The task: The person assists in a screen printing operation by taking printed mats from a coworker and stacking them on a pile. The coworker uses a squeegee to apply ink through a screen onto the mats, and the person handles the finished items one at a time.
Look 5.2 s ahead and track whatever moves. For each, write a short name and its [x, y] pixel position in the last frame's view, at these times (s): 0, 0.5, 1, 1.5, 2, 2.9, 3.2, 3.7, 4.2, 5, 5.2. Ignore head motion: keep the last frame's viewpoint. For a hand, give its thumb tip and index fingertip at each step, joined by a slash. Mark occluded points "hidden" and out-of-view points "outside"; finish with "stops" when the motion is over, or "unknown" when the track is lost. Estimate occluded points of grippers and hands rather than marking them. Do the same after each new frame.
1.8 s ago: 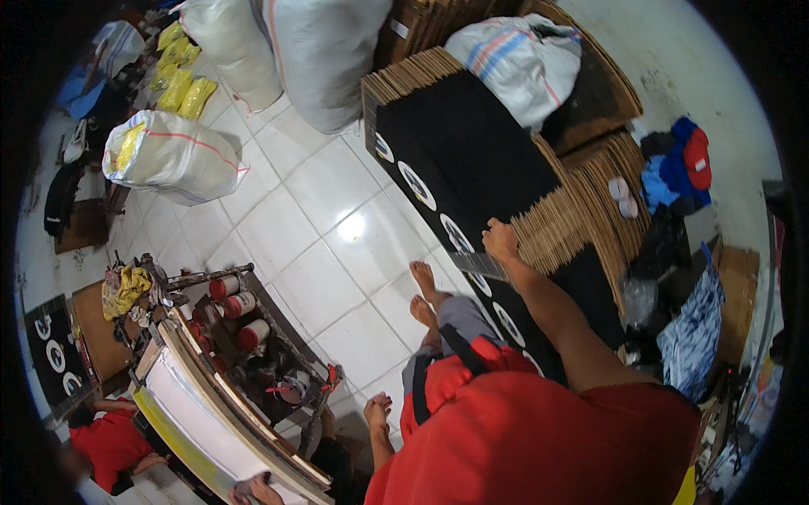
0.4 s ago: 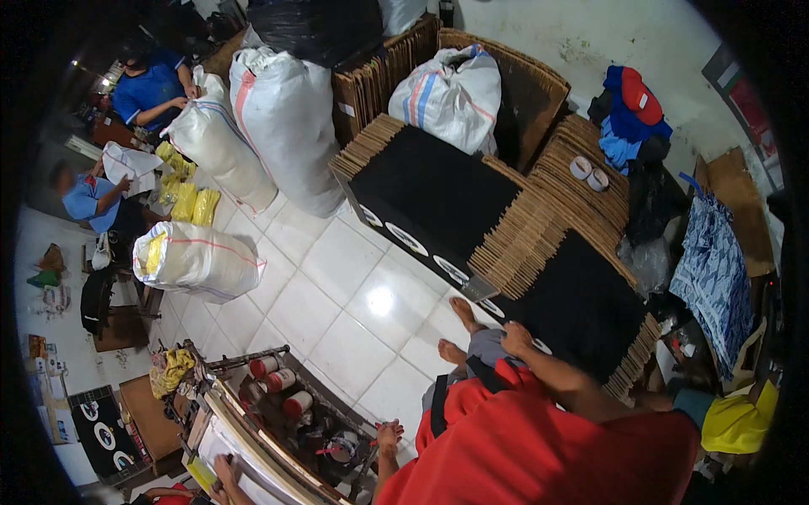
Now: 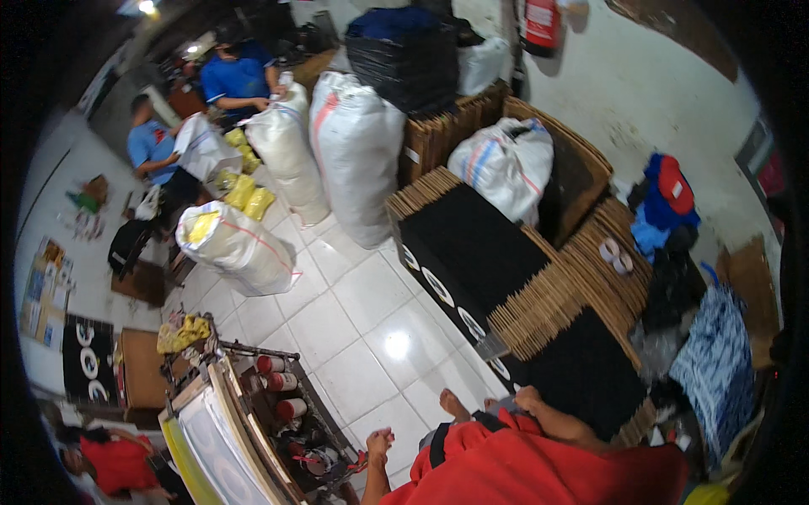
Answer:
left hand: [390, 430]/[390, 434] [439, 478]/[439, 479] [443, 483]/[440, 485] [435, 472]/[434, 476] [432, 475]/[435, 480] [436, 480]/[431, 483] [434, 493]/[437, 495] outside [400, 504]/outside outside outside
right hand: [512, 402]/[519, 401] [512, 402]/[515, 397] [516, 401]/[520, 397] [503, 396]/[508, 394] [506, 406]/[509, 403] [515, 406]/[517, 405] [515, 401]/[515, 400] [502, 395]/[498, 394] [488, 408]/[485, 404] [492, 398]/[488, 394] [491, 399]/[487, 395]

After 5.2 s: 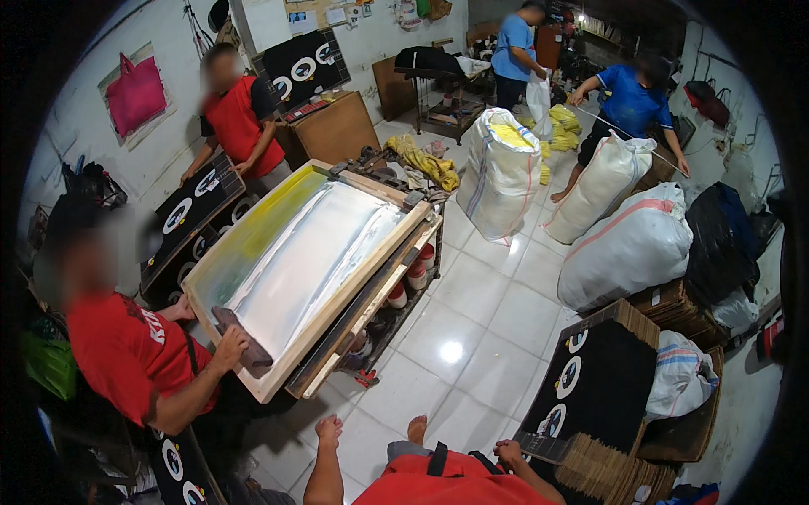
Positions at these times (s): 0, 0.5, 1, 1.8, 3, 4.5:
board with black cat-print fabric: hidden hidden [309, 280] [389, 272] [468, 414] [488, 471]
left hand: [334, 415]/[335, 417] [306, 409]/[304, 409] [297, 417]/[296, 421] [259, 281]/[256, 278] [508, 433]/[507, 390] [372, 441]/[366, 431]
right hand: [494, 450]/[495, 446] [445, 415]/[445, 409] [363, 330]/[361, 329] [429, 379]/[435, 367] outside/[496, 503] [495, 501]/[500, 500]

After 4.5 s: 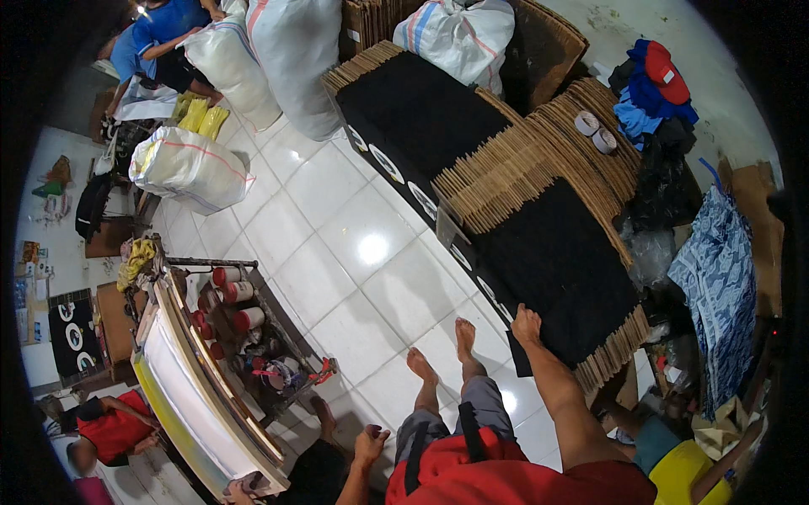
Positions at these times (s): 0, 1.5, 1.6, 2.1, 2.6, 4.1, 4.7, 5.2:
board with black cat-print fabric: [488, 290] [515, 297] [515, 297] [515, 297] [515, 297] hidden hidden hidden
left hand: [388, 434]/[378, 432] [375, 416]/[372, 419] [370, 411]/[367, 415] [353, 411]/[352, 416] [376, 388]/[377, 393] [387, 382]/[389, 387] stops
right hand: [520, 319]/[521, 311] [503, 383]/[509, 368] [511, 392]/[519, 381] [499, 385]/[501, 384] [485, 294]/[488, 291] [455, 285]/[458, 285] [465, 284]/[466, 284] [463, 284]/[466, 286]

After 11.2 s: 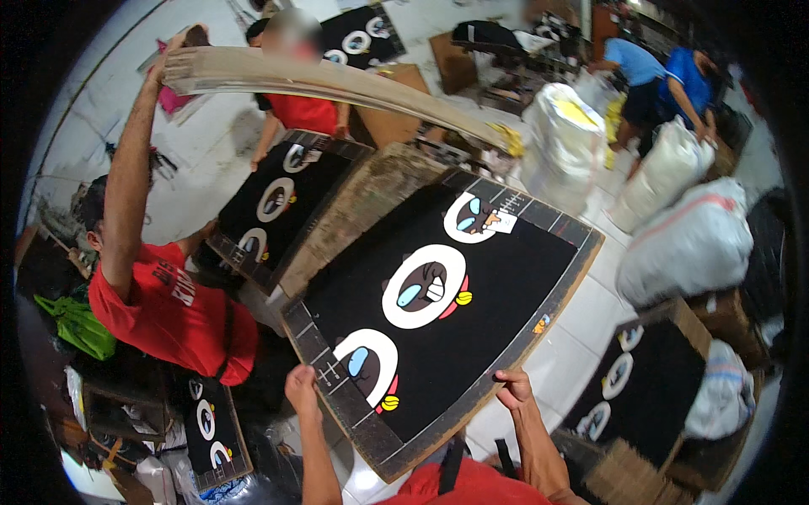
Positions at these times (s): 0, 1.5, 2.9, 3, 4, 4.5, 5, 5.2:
board with black cat-print fabric: [425, 288] [596, 319] [604, 313] [598, 311] [560, 377] [585, 360] [604, 338] [607, 335]
left hand: [312, 371]/[307, 367] [616, 114]/[580, 118] [679, 251]/[655, 209] [665, 287]/[651, 239] [443, 375]/[437, 366] [461, 370]/[455, 371] [444, 390]/[439, 391] [448, 387]/[445, 388]
right hand: [500, 373]/[499, 358] [546, 439]/[551, 430] [621, 463]/[651, 437] [666, 424]/[702, 396] [586, 376]/[590, 374] [606, 372]/[610, 369] [620, 348]/[625, 348] [622, 348]/[627, 346]

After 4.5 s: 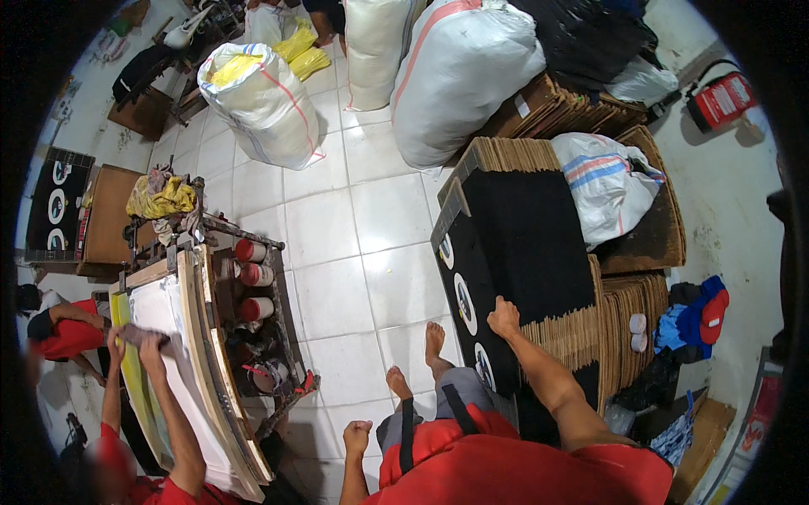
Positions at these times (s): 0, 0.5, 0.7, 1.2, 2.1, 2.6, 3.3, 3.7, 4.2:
board with black cat-print fabric: [465, 303] [466, 256] [467, 248] [470, 249] [483, 253] stops
left hand: [370, 424]/[366, 426] [376, 445]/[375, 449] [376, 440]/[375, 442] [372, 434]/[371, 435] [358, 405]/[358, 408] [344, 433]/[344, 433] [388, 436]/[387, 438] [396, 464]/[394, 467] [398, 471]/[391, 469]
right hand: [498, 313]/[500, 304] [493, 265]/[497, 258] [494, 260]/[499, 252] [496, 260]/[500, 254] [469, 358]/[478, 343] [487, 427]/[497, 419] [507, 416]/[512, 412] [507, 426]/[508, 426] [496, 403]/[498, 400]

